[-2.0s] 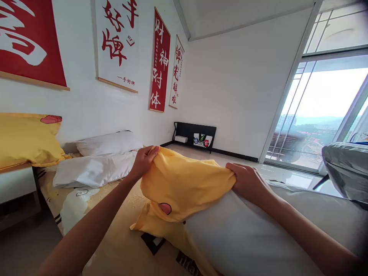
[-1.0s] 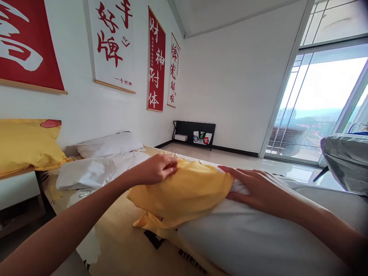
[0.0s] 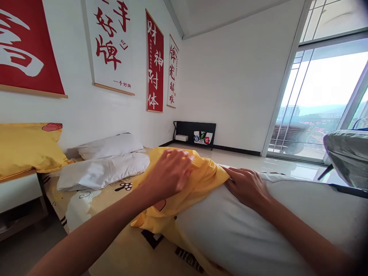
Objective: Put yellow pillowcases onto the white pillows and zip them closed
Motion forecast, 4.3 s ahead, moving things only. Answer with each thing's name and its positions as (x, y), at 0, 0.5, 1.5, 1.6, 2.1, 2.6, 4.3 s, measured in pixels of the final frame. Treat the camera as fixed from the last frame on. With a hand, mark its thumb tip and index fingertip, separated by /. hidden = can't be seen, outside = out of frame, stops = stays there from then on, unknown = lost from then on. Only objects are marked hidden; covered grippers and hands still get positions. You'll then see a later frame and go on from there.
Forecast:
yellow cartoon pillowcase: (187, 188) (160, 180) (171, 178) (178, 184) (169, 189) (173, 196) (164, 198)
white pillow with navy patch: (250, 222) (252, 223) (250, 220) (245, 218) (236, 208) stops
left hand: (191, 169)/(193, 162) (211, 175)/(213, 175) (190, 209)/(198, 200) (157, 191)/(153, 178) (135, 162)/(134, 161) (157, 217)/(155, 220) (150, 164)/(149, 168)
right hand: (225, 173)/(216, 170) (216, 175)/(211, 172) (211, 180)/(194, 168) (218, 179)/(202, 166) (211, 213)/(194, 177) (162, 184)/(158, 166) (171, 176)/(172, 182)

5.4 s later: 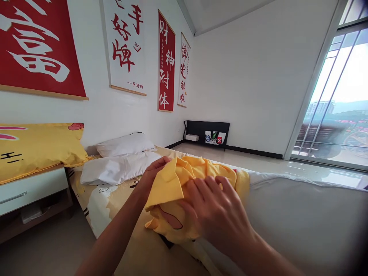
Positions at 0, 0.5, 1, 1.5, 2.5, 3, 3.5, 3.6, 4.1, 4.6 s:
yellow cartoon pillowcase: (181, 195) (190, 200) (187, 200) (185, 208) (182, 201) (186, 203) (187, 198) (190, 194) (193, 196) (185, 192)
left hand: (170, 165)/(169, 166) (165, 171)/(165, 177) (171, 180)/(168, 182) (161, 195)/(158, 196) unknown
right hand: (192, 188)/(193, 194) (222, 199)/(218, 212) (195, 185)/(192, 180) (184, 193)/(177, 200) (180, 183)/(181, 181) (185, 179)/(181, 164) (200, 159)/(201, 167) (207, 153)/(209, 162) (217, 161)/(218, 165) (195, 190)/(196, 198)

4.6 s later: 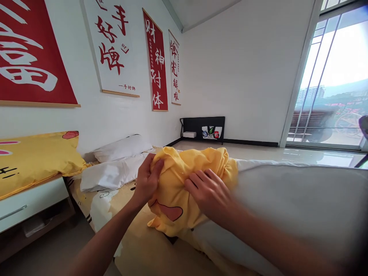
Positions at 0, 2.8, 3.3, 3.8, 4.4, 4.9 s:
yellow cartoon pillowcase: (181, 188) (189, 189) (193, 194) (190, 195) (193, 192) (195, 193)
white pillow with navy patch: (262, 211) (263, 215) (275, 223) (272, 220) (272, 224) (272, 224)
right hand: (190, 185)/(192, 193) (192, 156)/(201, 163) (205, 157)/(222, 164) (203, 161)/(219, 169) (209, 159)/(224, 168) (209, 157)/(224, 166)

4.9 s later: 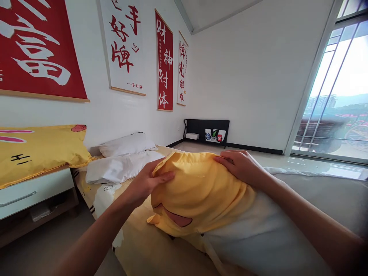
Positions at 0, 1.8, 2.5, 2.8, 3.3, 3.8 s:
yellow cartoon pillowcase: (198, 190) (191, 182) (190, 188) (191, 187) (190, 190) (187, 187)
white pillow with navy patch: (270, 222) (272, 221) (278, 227) (285, 229) (288, 230) (284, 230)
left hand: (175, 172)/(178, 166) (155, 148)/(154, 146) (164, 173)/(162, 169) (168, 169)/(164, 163) (168, 167)/(163, 162) (177, 154)/(174, 156)
right hand: (214, 158)/(227, 167) (241, 167)/(243, 170) (242, 162)/(231, 147) (252, 167)/(251, 168) (256, 167)/(255, 175) (250, 172)/(237, 166)

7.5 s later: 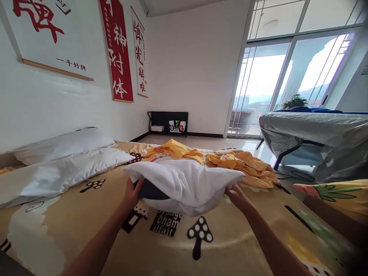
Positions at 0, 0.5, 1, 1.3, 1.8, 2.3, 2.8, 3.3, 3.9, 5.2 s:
yellow cartoon pillowcase: (174, 151) (174, 151) (174, 151) (172, 149) (177, 143) (172, 158) (165, 154) (161, 161) (169, 161) (178, 156)
white pillow with navy patch: (184, 184) (174, 172) (173, 183) (171, 189) (173, 192) (174, 196) (173, 194) (174, 197) (174, 199) (181, 187)
left hand: (142, 177)/(146, 175) (167, 148)/(166, 143) (179, 161)/(176, 164) (179, 175)/(179, 175) (180, 176)/(180, 177) (186, 180)/(185, 182) (185, 184)/(183, 186) (190, 186)/(188, 188) (189, 182)/(188, 184) (167, 157)/(168, 161)

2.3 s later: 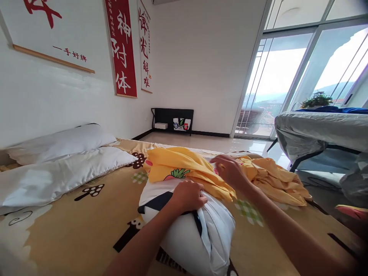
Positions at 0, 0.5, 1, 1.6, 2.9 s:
yellow cartoon pillowcase: (184, 169) (176, 164) (170, 171) (179, 170) (193, 166)
white pillow with navy patch: (187, 219) (186, 216) (188, 220) (187, 225) (197, 210)
left hand: (203, 198)/(199, 198) (202, 204)/(199, 204) (208, 207)/(204, 208) (207, 202)/(205, 202) (178, 166)/(179, 171)
right hand: (219, 167)/(211, 164) (179, 158)/(176, 164) (166, 149)/(170, 153) (218, 200)/(213, 196) (183, 205)/(188, 183)

